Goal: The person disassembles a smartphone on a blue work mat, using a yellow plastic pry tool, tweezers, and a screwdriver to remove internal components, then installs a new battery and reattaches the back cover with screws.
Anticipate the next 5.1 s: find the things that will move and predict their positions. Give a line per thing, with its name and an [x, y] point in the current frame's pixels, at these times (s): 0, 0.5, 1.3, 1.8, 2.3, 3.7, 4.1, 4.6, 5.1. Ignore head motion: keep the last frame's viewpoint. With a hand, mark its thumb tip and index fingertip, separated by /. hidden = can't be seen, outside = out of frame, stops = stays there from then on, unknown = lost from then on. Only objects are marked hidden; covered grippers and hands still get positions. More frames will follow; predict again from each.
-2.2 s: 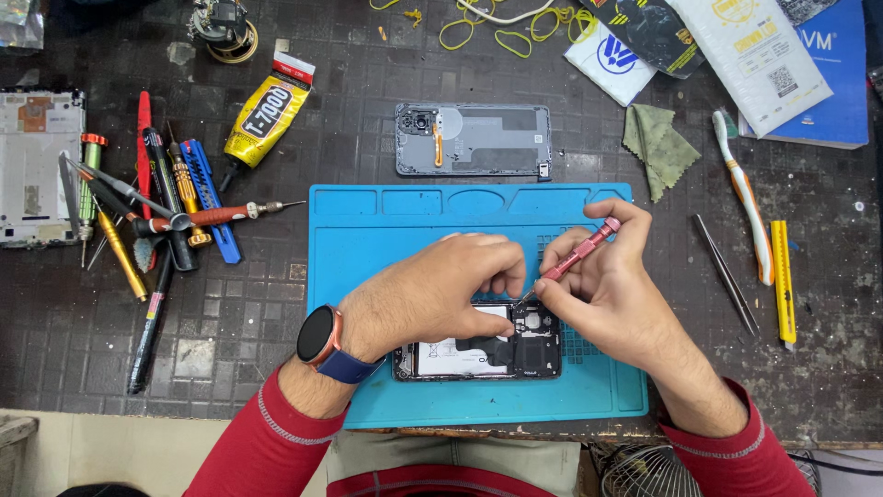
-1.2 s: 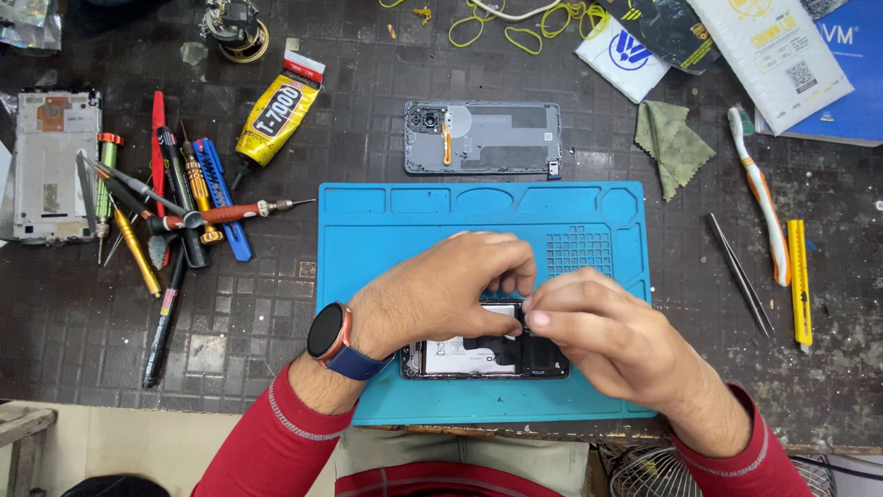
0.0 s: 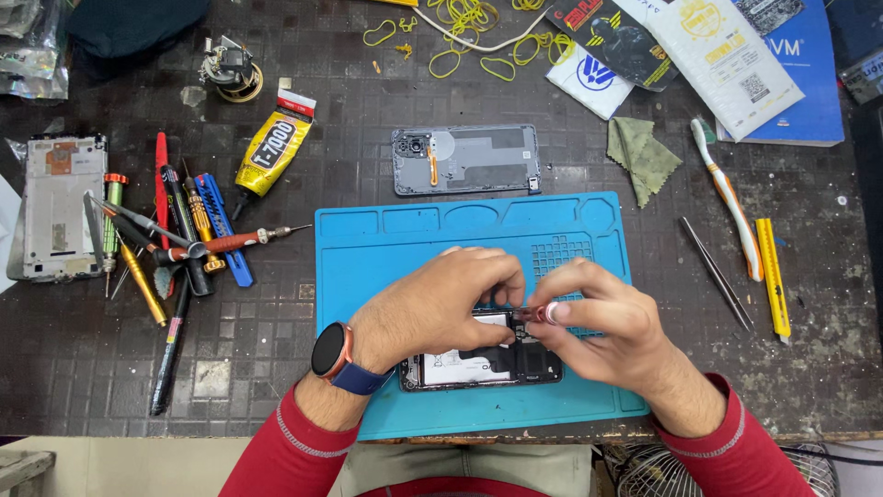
left hand: [510, 340]/[510, 304] [508, 341]/[507, 305] [508, 340]/[510, 305] [508, 339]/[507, 305] [510, 338]/[507, 302] [510, 339]/[510, 304] [510, 338]/[508, 302] [512, 325]/[506, 292] [423, 207]/[408, 206]
right hand: [527, 328]/[559, 303] [539, 318]/[567, 301] [531, 326]/[535, 300] [527, 333]/[551, 306] [539, 320]/[562, 297] [542, 325]/[576, 300] [540, 317]/[567, 300] stops

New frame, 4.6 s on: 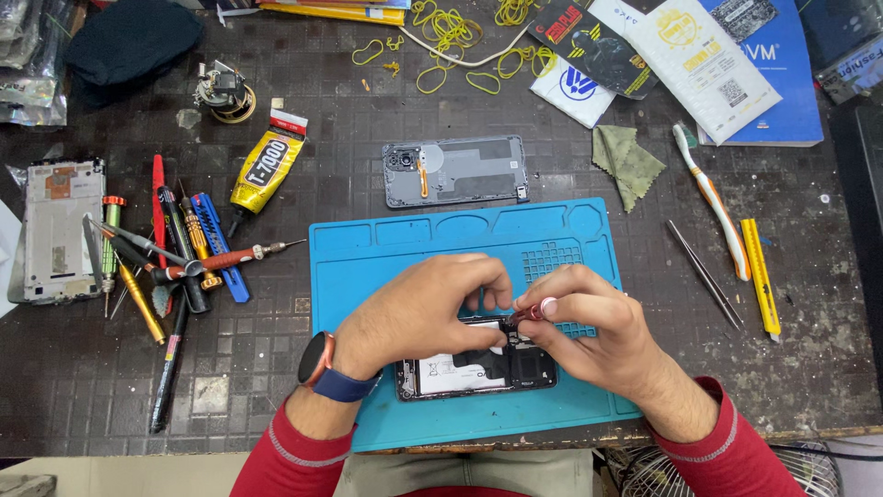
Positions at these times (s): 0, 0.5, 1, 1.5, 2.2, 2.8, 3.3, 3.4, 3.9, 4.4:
pink precision screwdriver: [533, 312] [529, 309] [532, 309] [534, 302] [539, 298] [542, 298] [655, 242] [659, 235] [625, 258] [620, 269]
left hand: [502, 334]/[495, 301] [412, 221]/[398, 222] [415, 224]/[402, 229] [412, 222]/[402, 233] [409, 218]/[395, 223] [436, 216]/[432, 231] [515, 266]/[525, 267] [518, 269]/[531, 274] [513, 255]/[515, 294] [520, 263]/[523, 302]
right hand: [521, 326]/[554, 302] [522, 325]/[552, 301] [523, 322]/[556, 298] [521, 316]/[558, 279] [524, 314]/[562, 268] [529, 311]/[560, 265] [637, 250]/[741, 198] [615, 248]/[745, 192] [576, 270]/[696, 218] [570, 280]/[685, 233]

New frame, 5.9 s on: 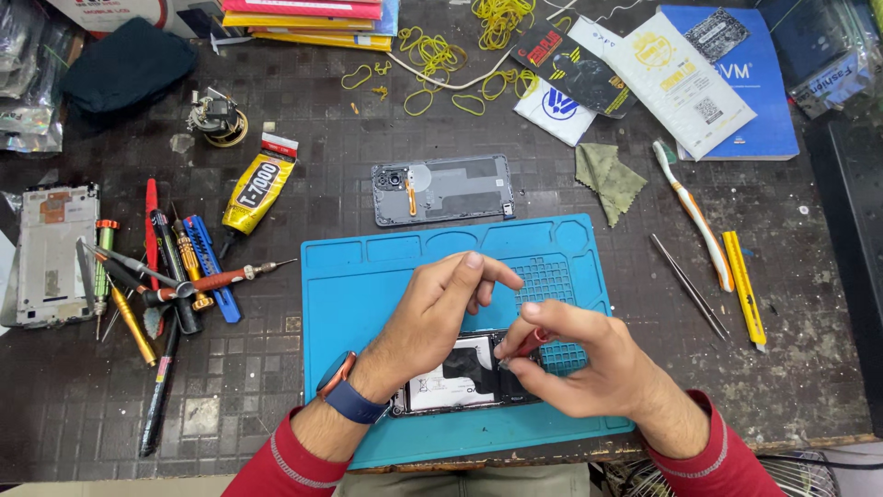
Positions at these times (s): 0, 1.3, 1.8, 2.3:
pink precision screwdriver: [531, 341] [531, 347] [531, 356] [531, 365]
left hand: [475, 255]/[512, 286] [497, 370]/[510, 313] [495, 370]/[508, 314] [489, 371]/[508, 314]
right hand: [516, 361]/[529, 305] [523, 367]/[523, 326] [517, 379]/[506, 352] [515, 399]/[545, 371]

